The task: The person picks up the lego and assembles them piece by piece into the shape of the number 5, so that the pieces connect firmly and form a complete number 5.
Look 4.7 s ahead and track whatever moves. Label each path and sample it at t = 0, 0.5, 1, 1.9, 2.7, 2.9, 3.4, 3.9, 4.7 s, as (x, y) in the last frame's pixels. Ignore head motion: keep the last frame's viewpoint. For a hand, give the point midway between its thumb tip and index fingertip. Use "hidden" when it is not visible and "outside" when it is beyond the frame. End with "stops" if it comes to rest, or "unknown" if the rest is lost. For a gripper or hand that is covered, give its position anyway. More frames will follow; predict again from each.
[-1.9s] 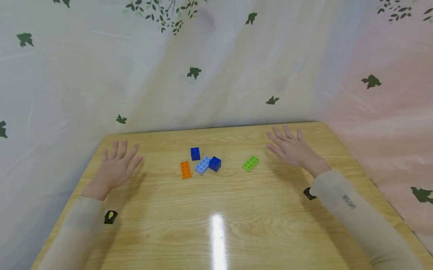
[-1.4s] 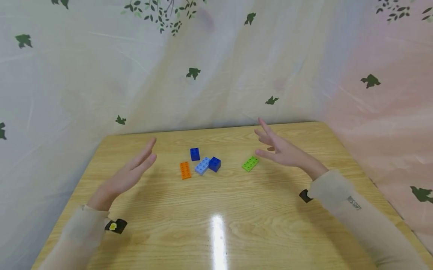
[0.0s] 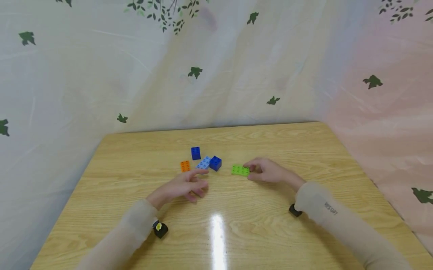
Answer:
lime green flat lego plate: (241, 170) (225, 178) (217, 181) stops
right hand: (246, 172) (231, 178) (222, 182) (221, 181) (219, 156) (220, 155) (214, 160) (216, 160) (220, 161)

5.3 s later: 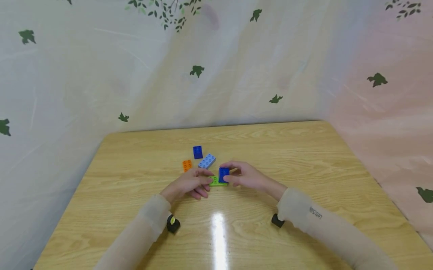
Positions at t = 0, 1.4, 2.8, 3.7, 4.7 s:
left hand: (214, 178) (213, 178) (205, 163) (206, 165) (203, 159)

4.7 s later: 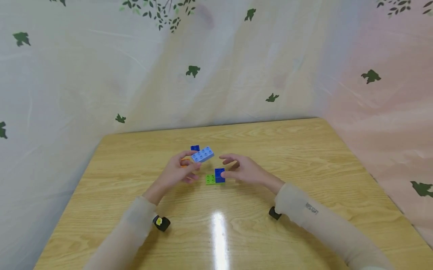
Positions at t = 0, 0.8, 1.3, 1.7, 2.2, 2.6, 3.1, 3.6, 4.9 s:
light blue long lego brick: (202, 155) (212, 169) stops
left hand: (200, 158) (210, 170) (210, 171) (209, 169) (210, 169) (210, 168) (210, 171) stops

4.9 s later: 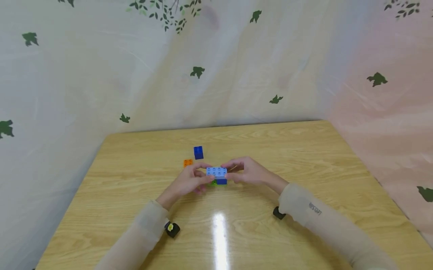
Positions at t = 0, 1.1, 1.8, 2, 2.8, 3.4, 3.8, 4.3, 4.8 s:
dark blue square lego brick: (198, 152) (198, 152) (199, 153) (199, 153) (208, 159) (211, 167) stops
left hand: (214, 173) (199, 149) (200, 152) (201, 152) (208, 158) (212, 167) (213, 168) stops

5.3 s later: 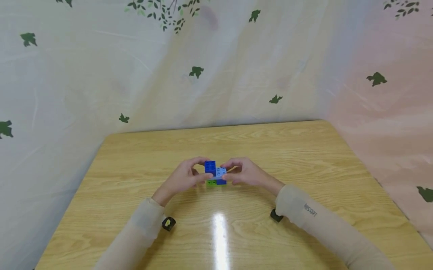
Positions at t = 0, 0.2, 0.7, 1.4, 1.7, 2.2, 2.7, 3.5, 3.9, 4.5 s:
orange flat lego plate: hidden hidden (188, 166) (191, 168) (191, 167) (193, 158) (204, 158) (215, 163) stops
left hand: (214, 169) (210, 171) (193, 164) (192, 167) (192, 167) (193, 159) (202, 160) (213, 164) stops

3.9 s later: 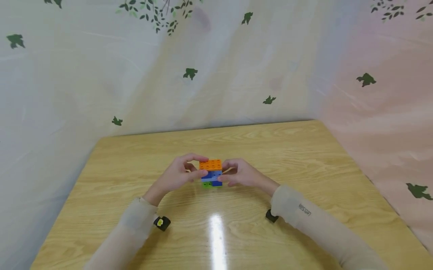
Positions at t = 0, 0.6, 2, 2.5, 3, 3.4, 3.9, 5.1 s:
lime green flat lego plate: (209, 184) (209, 184) (209, 184) (209, 184) (209, 184) (209, 186) (212, 194) (215, 189)
dark blue square lego brick: (208, 174) (208, 174) (208, 174) (208, 174) (208, 174) (208, 175) (206, 173) (209, 165)
orange flat lego plate: (210, 165) (211, 166) (211, 166) (211, 165) (211, 165) (211, 165) (211, 162) (211, 155)
left hand: (208, 167) (209, 167) (209, 168) (208, 168) (209, 167) (208, 168) (207, 166) (208, 157)
right hand: (218, 176) (219, 176) (217, 169) (213, 164) (215, 165) (216, 165) (217, 162) (218, 154)

